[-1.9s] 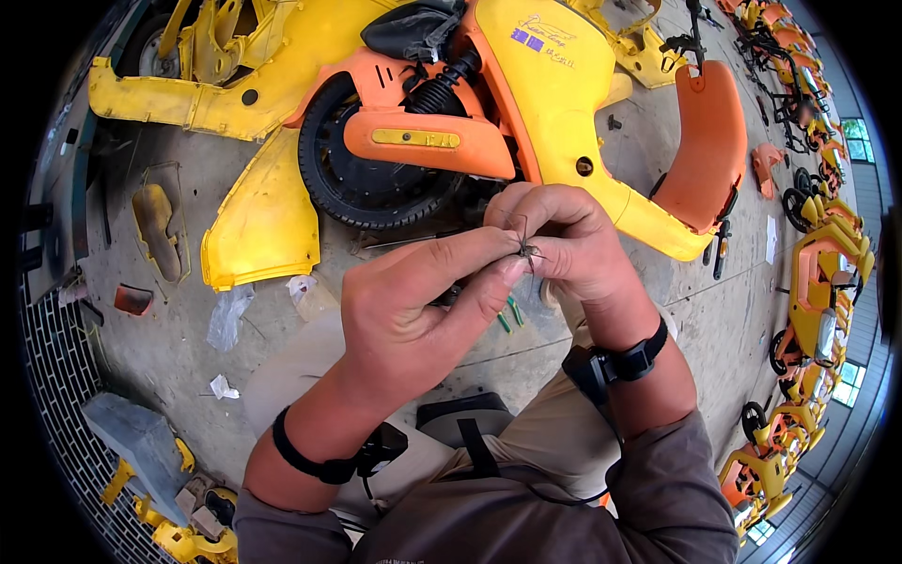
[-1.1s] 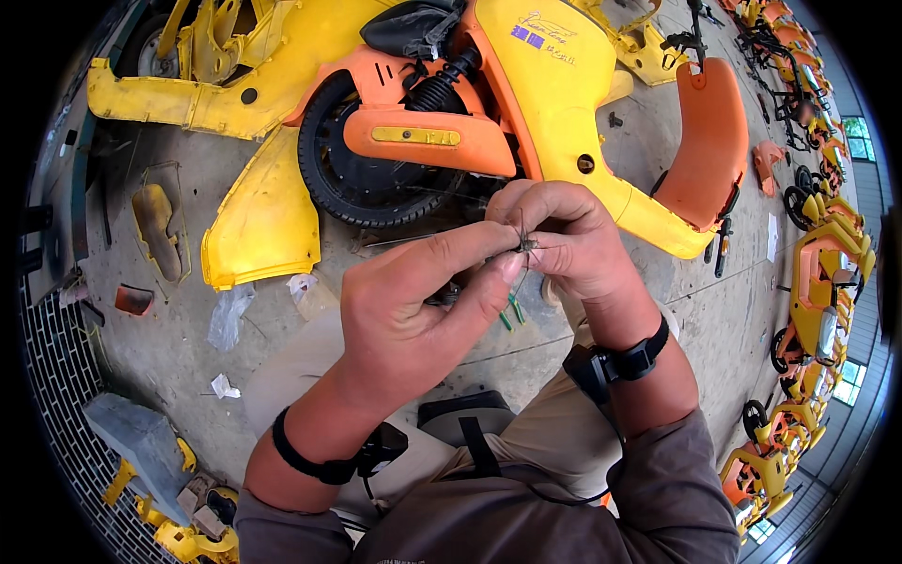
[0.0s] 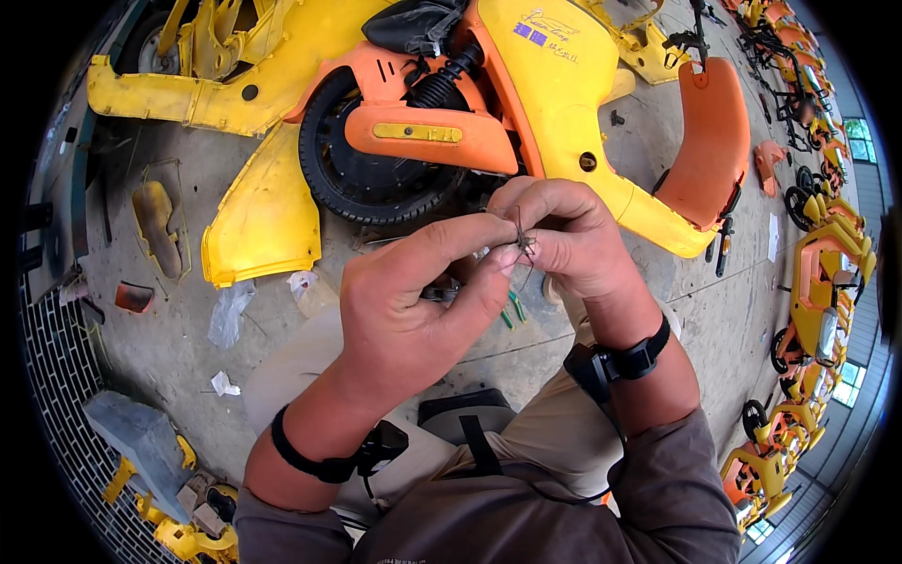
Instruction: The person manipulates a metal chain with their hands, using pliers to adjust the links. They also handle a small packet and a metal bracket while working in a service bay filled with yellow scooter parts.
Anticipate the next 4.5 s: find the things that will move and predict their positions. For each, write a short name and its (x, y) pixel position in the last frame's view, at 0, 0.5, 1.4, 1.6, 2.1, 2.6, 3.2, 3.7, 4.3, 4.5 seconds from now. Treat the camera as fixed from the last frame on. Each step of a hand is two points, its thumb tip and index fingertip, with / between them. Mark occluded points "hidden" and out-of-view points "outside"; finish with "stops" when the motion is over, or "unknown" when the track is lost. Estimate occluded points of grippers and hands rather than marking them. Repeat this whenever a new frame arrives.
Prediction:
dark long-horned beetle: (523, 241) (521, 240) (518, 229) (525, 223) (526, 213) (525, 203) (521, 196) stops
short metal chain: (440, 292) (439, 290) (439, 287) (439, 287) (444, 285) (443, 284) (441, 284) (442, 280) (440, 267) (449, 265)
left hand: (499, 267)/(502, 230) (497, 262)/(499, 228) (498, 257)/(500, 223) (494, 255)/(500, 218) (500, 256)/(502, 213) (496, 256)/(500, 210) (495, 249)/(499, 200) (493, 245)/(498, 200) (488, 231)/(485, 184) (495, 235)/(494, 181)
right hand: (517, 255)/(508, 239) (517, 252)/(508, 235) (517, 244)/(507, 228) (521, 238)/(511, 226) (529, 229)/(518, 217) (535, 208)/(508, 205) (534, 208)/(510, 208) (535, 199)/(512, 205) (543, 198)/(527, 194) (539, 201)/(522, 196)

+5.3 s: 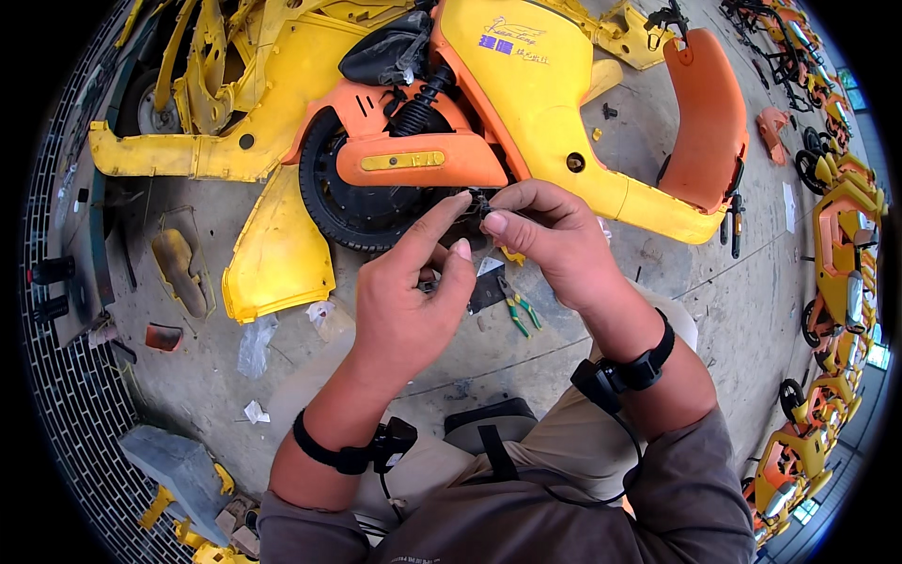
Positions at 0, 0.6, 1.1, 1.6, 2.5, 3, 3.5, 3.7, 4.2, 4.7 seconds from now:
right hand: (494, 223)/(486, 218) (496, 224)/(488, 217) (492, 227)/(482, 214) (479, 245)/(471, 212) (487, 217)/(477, 207) (486, 222)/(475, 209) (480, 228)/(471, 210) stops

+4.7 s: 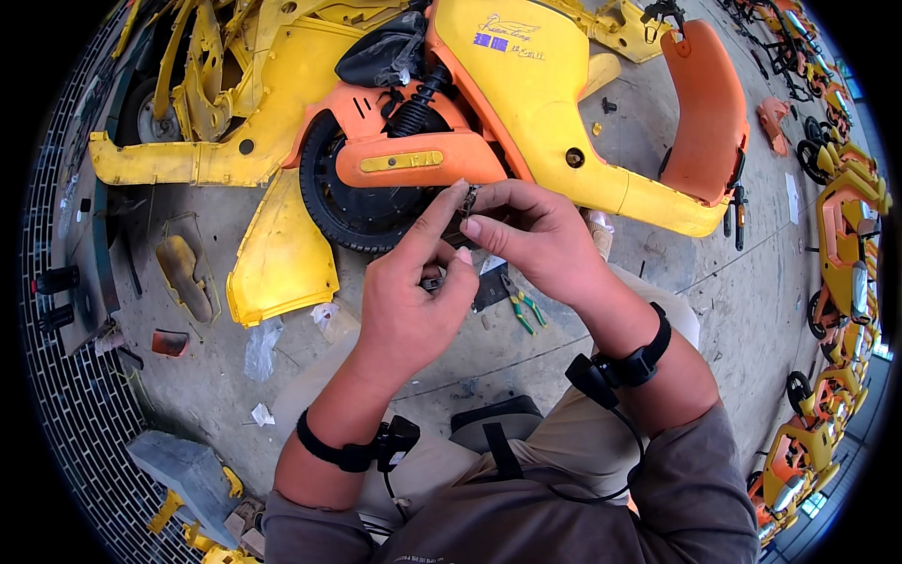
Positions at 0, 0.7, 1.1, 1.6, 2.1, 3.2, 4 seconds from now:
dark long-horned beetle: (469, 202) (470, 202) (471, 201) (475, 195) hidden hidden (559, 75)
short metal chain: (432, 281) (432, 281) (427, 276) (422, 274) (426, 266) (464, 222) hidden
right hand: (472, 226)/(465, 213) (475, 223)/(468, 214) (478, 219)/(472, 213) (479, 211)/(476, 207) (487, 188)/(491, 187) (495, 150)/(496, 155) (558, 79)/(567, 82)

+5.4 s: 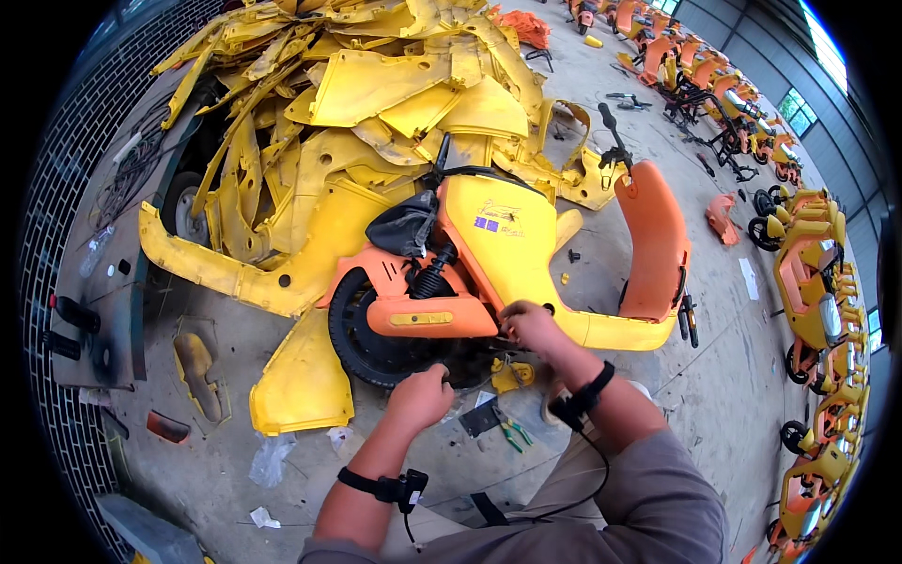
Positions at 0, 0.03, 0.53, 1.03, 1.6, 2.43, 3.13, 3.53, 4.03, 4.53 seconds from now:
dark long-horned beetle: (512, 217) (512, 217) (512, 217) (512, 217) (512, 217) (512, 224) (491, 350) (481, 358) (477, 355) (475, 349)
short metal chain: (445, 378) (445, 378) (451, 380) (454, 368) (438, 358) (432, 354) (462, 372) (453, 377) (450, 371) (446, 367)
left hand: (446, 388)/(441, 375) (446, 388)/(442, 375) (452, 382)/(448, 366) (455, 371)/(450, 354) (438, 362)/(435, 348) (434, 357)/(433, 345) (485, 376)/(477, 350) (482, 372)/(477, 355) (479, 365)/(475, 350) (470, 363)/(467, 349)
right hand: (506, 319)/(501, 319) (502, 329)/(497, 328) (472, 388)/(472, 384) (511, 269)/(512, 270) (517, 231)/(518, 231) (511, 228)/(514, 229) (500, 359)/(502, 350) (491, 366)/(492, 353) (487, 363)/(489, 351) (493, 364)/(487, 347)

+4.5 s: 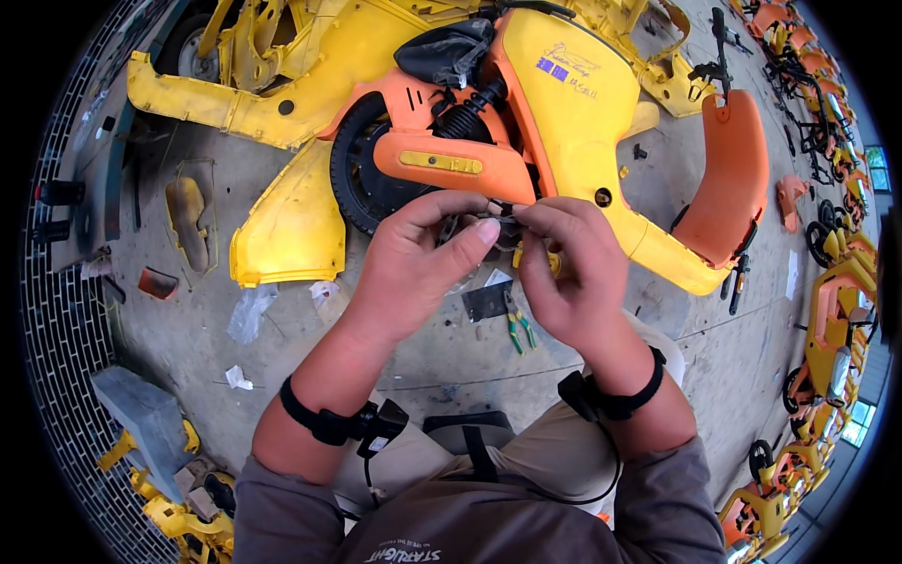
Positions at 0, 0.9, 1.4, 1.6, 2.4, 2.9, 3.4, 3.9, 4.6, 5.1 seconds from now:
dark long-horned beetle: (505, 209) (504, 225) (504, 227) (502, 227) (510, 225) (504, 218) stops
short metal chain: (451, 228) (448, 237) (445, 240) (444, 241) (453, 240) (474, 277) stops
right hand: (526, 242)/(524, 212) (518, 250)/(525, 228) (519, 247)/(524, 231) (521, 247)/(524, 231) (525, 235)/(525, 216) (517, 243)/(519, 222) (512, 241)/(520, 226) (501, 243)/(509, 231) (494, 249)/(493, 237) (491, 263)/(489, 248)

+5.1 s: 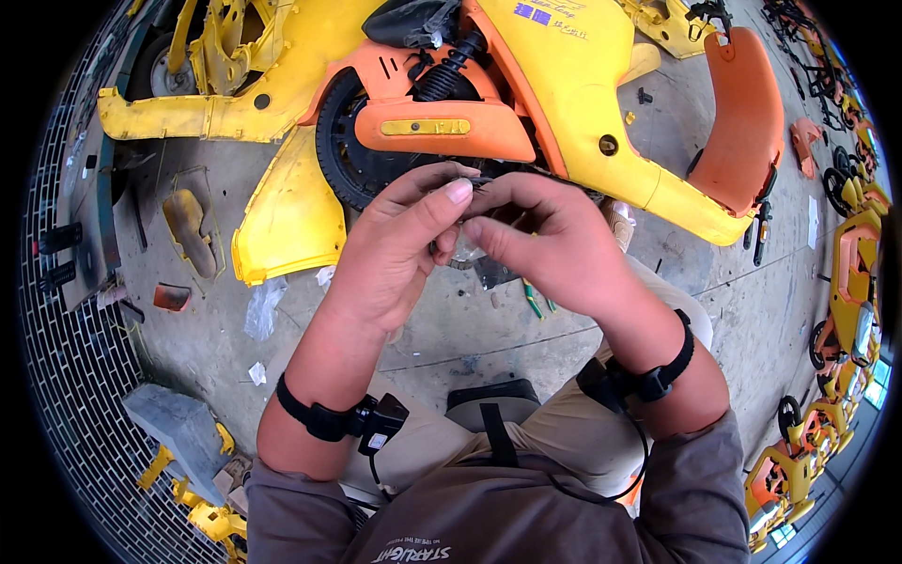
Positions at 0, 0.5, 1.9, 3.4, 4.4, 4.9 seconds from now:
dark long-horned beetle: (478, 182) (481, 179) (566, 96) (584, 54) stops
short metal chain: (464, 252) (468, 250) (441, 204) (436, 205) (503, 320) (494, 342)
left hand: (459, 183)/(471, 172) (460, 181)/(474, 172) (475, 203)/(463, 191) (454, 211)/(449, 195) (515, 333)/(519, 294) (513, 346)/(511, 309)
right hand: (474, 234)/(473, 216) (495, 201)/(493, 177) (580, 96)/(570, 100) (528, 207)/(519, 199) (483, 235)/(472, 252) (493, 256)/(480, 264)

